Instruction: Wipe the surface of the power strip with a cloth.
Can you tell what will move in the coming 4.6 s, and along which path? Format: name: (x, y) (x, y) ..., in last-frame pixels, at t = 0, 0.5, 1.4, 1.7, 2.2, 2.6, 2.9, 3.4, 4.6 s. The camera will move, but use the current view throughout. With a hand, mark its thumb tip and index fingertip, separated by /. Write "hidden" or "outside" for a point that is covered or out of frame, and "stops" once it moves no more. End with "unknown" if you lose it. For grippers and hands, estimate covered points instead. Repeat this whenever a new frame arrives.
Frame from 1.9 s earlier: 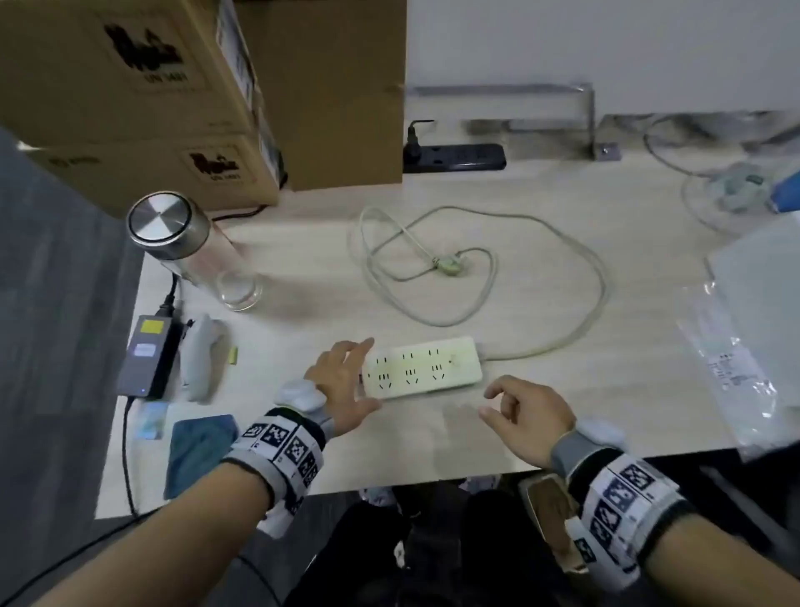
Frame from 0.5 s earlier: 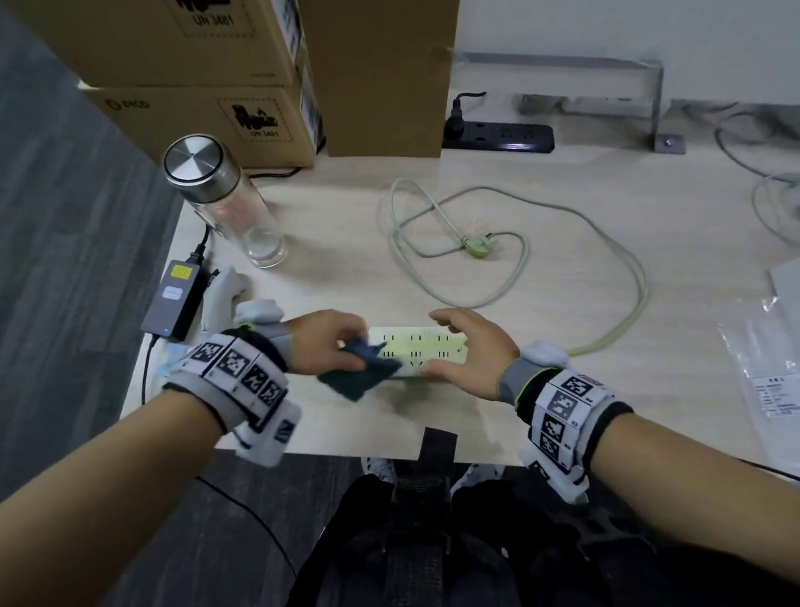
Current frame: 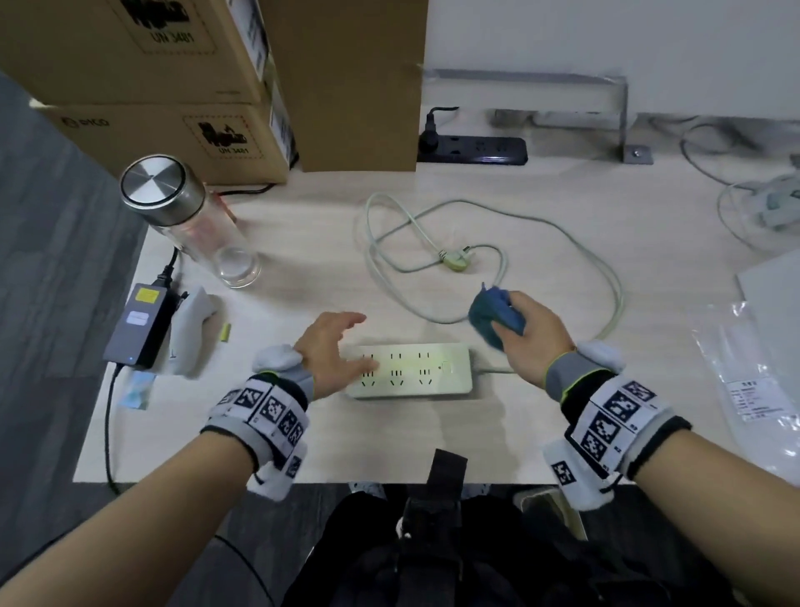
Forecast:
blue cloth: (495, 314) (438, 361) (382, 371) (444, 370) (456, 373) (390, 372) (423, 386) (456, 367) (427, 367)
left hand: (375, 361)/(364, 321) (372, 403)/(363, 343) (368, 406)/(365, 352) (379, 401)/(381, 349) (378, 401)/(380, 352) (387, 401)/(381, 352) stops
right hand: (499, 318)/(489, 299) (445, 411)/(435, 368) (407, 411)/(390, 387) (470, 404)/(442, 374) (494, 403)/(450, 369) (430, 405)/(390, 374) (465, 421)/(421, 386) (475, 413)/(449, 369) (439, 426)/(425, 368)

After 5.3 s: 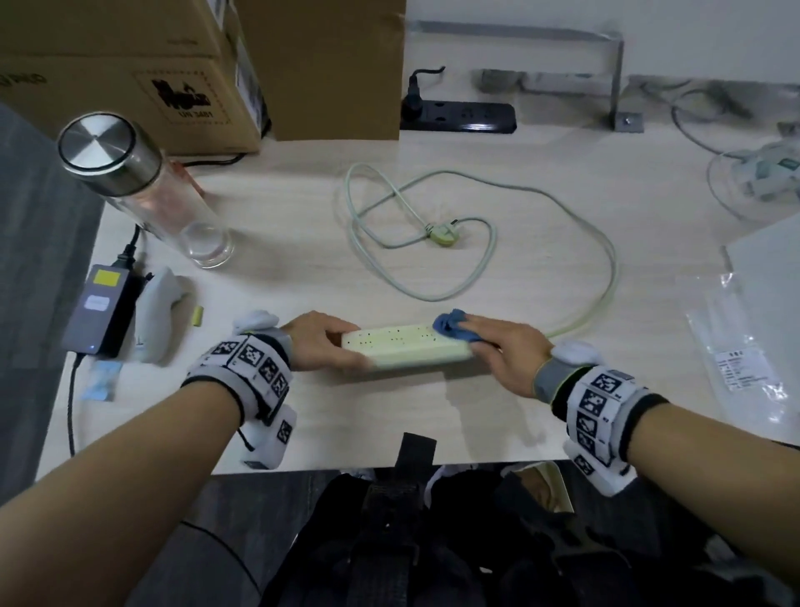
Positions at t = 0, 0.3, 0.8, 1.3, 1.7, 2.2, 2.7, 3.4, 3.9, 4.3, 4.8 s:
white power strip with cord: (410, 347) (411, 331) (406, 332) (409, 329) (418, 347) stops
blue cloth: (455, 327) (462, 301) (363, 330) (365, 330) (480, 310) (451, 332) (400, 345) (446, 342) (396, 359) (435, 333) (454, 335)
left hand: (372, 365)/(369, 347) (367, 347)/(362, 316) (351, 339)/(356, 330) (357, 339)/(357, 334) (366, 328)/(365, 328) (371, 390)/(355, 320) (371, 383)/(359, 335) (369, 379)/(361, 322) (377, 379)/(362, 320) (370, 373)/(363, 315) (368, 374)/(360, 316)
right hand: (472, 340)/(458, 319) (475, 301)/(466, 303) (390, 355)/(369, 337) (389, 364)/(371, 343) (499, 309)/(486, 302) (475, 354)/(461, 327) (414, 399)/(402, 349) (461, 397)/(446, 355) (422, 359)/(399, 353) (447, 342)/(437, 301) (453, 393)/(434, 360)

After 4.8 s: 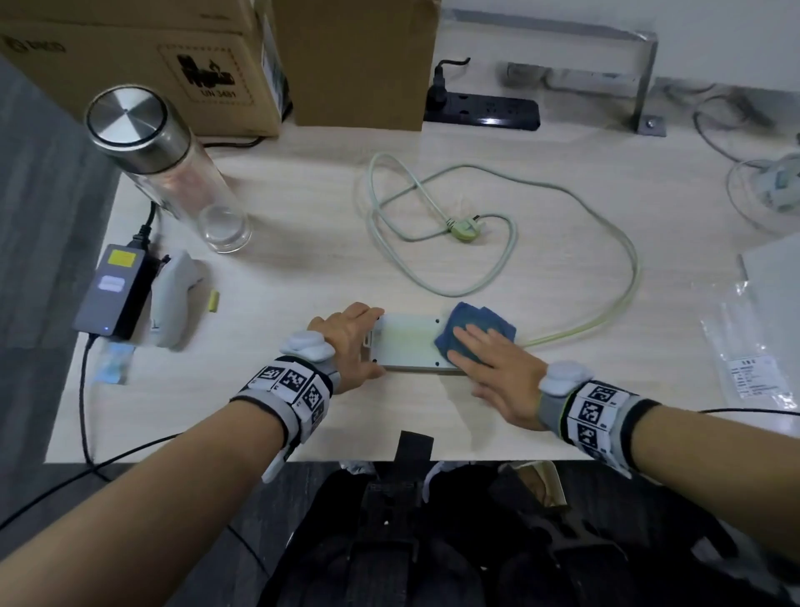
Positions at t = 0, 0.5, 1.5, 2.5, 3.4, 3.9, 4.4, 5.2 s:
white power strip with cord: (431, 343) (434, 342) (440, 343) (446, 342) (440, 335) (449, 334) (448, 340) (446, 334)
blue cloth: (474, 332) (473, 335) (405, 334) (441, 329) (476, 330) (397, 331) (395, 337) (388, 335)
left hand: (387, 368)/(379, 308) (388, 368)/(379, 311) (388, 365)/(388, 319) (405, 371)/(397, 318) (402, 351)/(397, 325) (396, 346)/(381, 343) (395, 350)/(387, 349) (391, 343)/(380, 346)
right hand: (471, 389)/(452, 356) (473, 377)/(450, 351) (404, 395)/(387, 344) (422, 396)/(415, 339) (494, 335)/(483, 329) (415, 364)/(396, 345) (418, 365)/(405, 347) (403, 365)/(391, 348)

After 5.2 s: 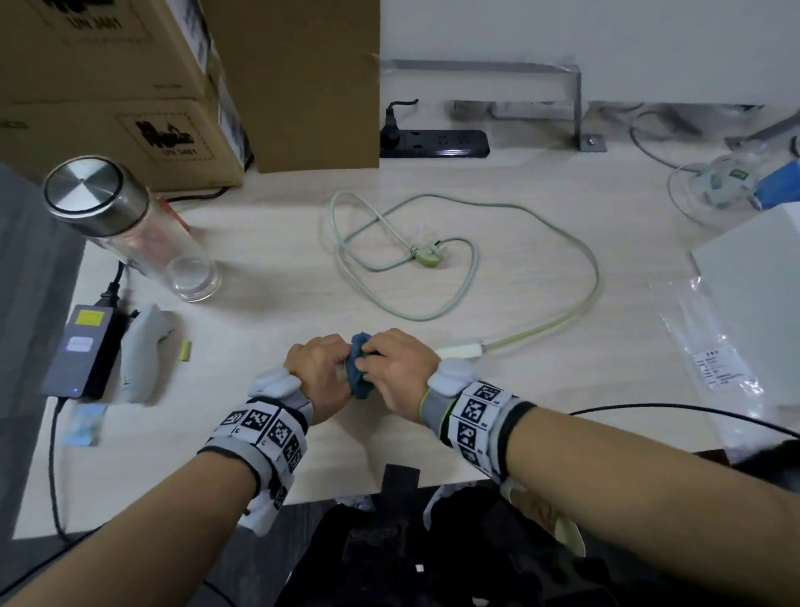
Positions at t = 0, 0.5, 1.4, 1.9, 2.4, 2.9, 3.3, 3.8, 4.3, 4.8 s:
white power strip with cord: (416, 358) (412, 365) (418, 350) (413, 370) (414, 369) (408, 364) (414, 381) (420, 350) (413, 358) (418, 381)
blue cloth: (360, 365) (439, 358) (473, 329) (460, 339) (392, 362) (462, 353) (451, 351) (409, 346) (483, 340) (555, 303)
left hand: (361, 374)/(354, 377) (371, 381)/(369, 361) (366, 367)/(370, 338) (367, 398)/(354, 335) (376, 399)/(364, 346) (375, 403)/(360, 348) (378, 408)/(369, 351) (380, 371)/(378, 357) (370, 375)/(375, 352) (442, 421)/(433, 337)
right hand: (377, 394)/(363, 378) (461, 355)/(458, 359) (488, 319)/(470, 320) (482, 331)/(460, 325) (399, 422)/(387, 389) (469, 371)/(460, 359) (449, 341)/(442, 343) (387, 368)/(366, 356) (488, 331)/(475, 324) (606, 285)/(562, 282)

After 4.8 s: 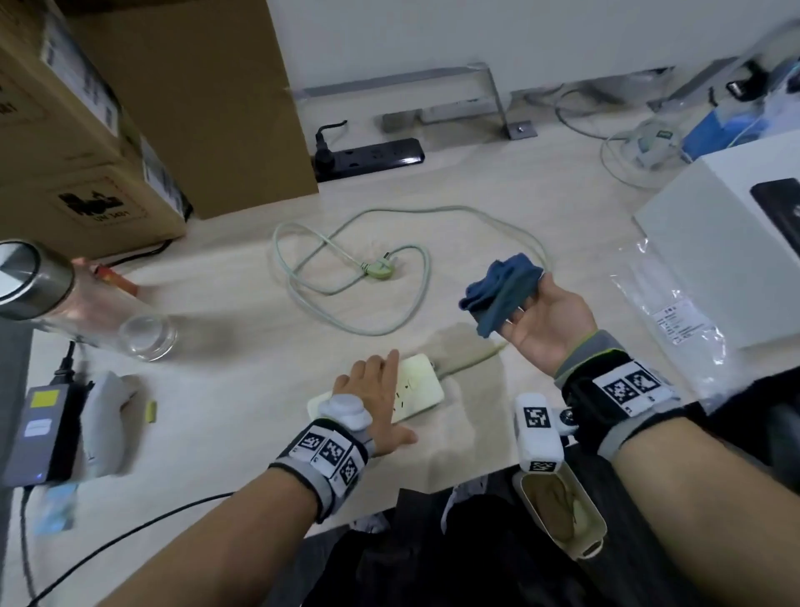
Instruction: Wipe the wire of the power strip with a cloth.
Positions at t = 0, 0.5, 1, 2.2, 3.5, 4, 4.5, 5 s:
white power strip with cord: (388, 394) (366, 276) (409, 268) (391, 266) (418, 284) (420, 302) (431, 289) (398, 335)
blue cloth: (501, 293) (489, 280) (450, 230) (458, 225) (467, 236) (489, 235) (486, 208) (527, 219)
left hand: (418, 430)/(396, 348) (390, 310)/(350, 257) (428, 306)/(387, 227) (416, 305)/(378, 215) (458, 312)/(414, 230) (450, 309)/(424, 288) (454, 297)/(452, 275) (438, 326)/(432, 292)
right hand: (544, 267)/(504, 271) (508, 253)/(502, 245) (480, 204)/(440, 204) (480, 207)/(452, 207) (482, 196)/(484, 217) (503, 183)/(512, 215) (484, 201)/(484, 204) (535, 197)/(538, 204)

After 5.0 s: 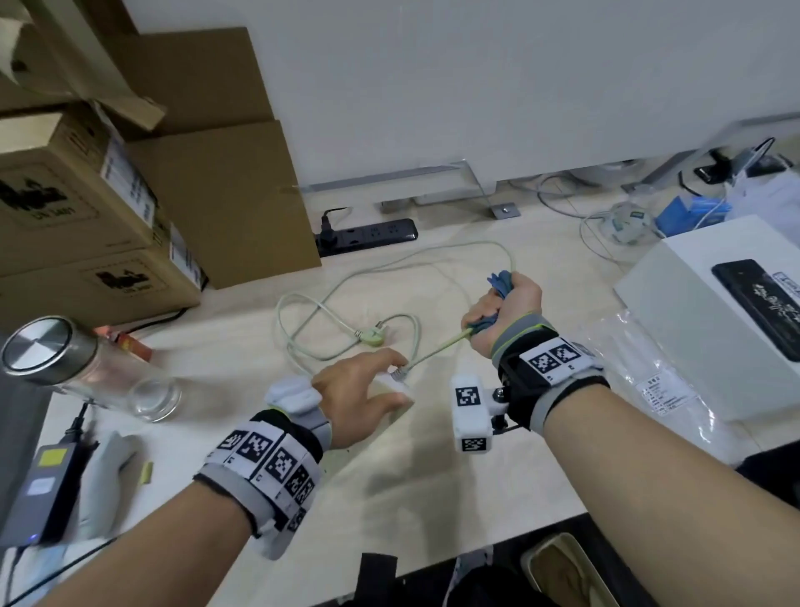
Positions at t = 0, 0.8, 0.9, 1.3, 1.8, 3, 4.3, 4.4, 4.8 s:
white power strip with cord: (372, 407) (358, 416) (352, 440) (399, 401) hidden hidden (288, 439) (291, 436) (304, 426)
blue cloth: (492, 300) (505, 304) (508, 301) (449, 303) (509, 300) (418, 324) (460, 311) (440, 324) (437, 336)
left hand: (409, 399)/(406, 366) (399, 383)/(392, 386) (403, 373)/(396, 380) (432, 344)/(421, 359) (408, 403)/(394, 402) (398, 370)/(393, 390) (376, 388)/(383, 395) (397, 379)/(393, 388) (405, 388)/(405, 395)
right hand: (500, 281)/(499, 289) (512, 272)/(513, 294) (522, 271)/(518, 294) (456, 264)/(448, 286) (512, 271)/(513, 289) (418, 288)/(427, 310) (499, 289)/(468, 293) (474, 301)/(438, 305) (436, 301)/(443, 328)

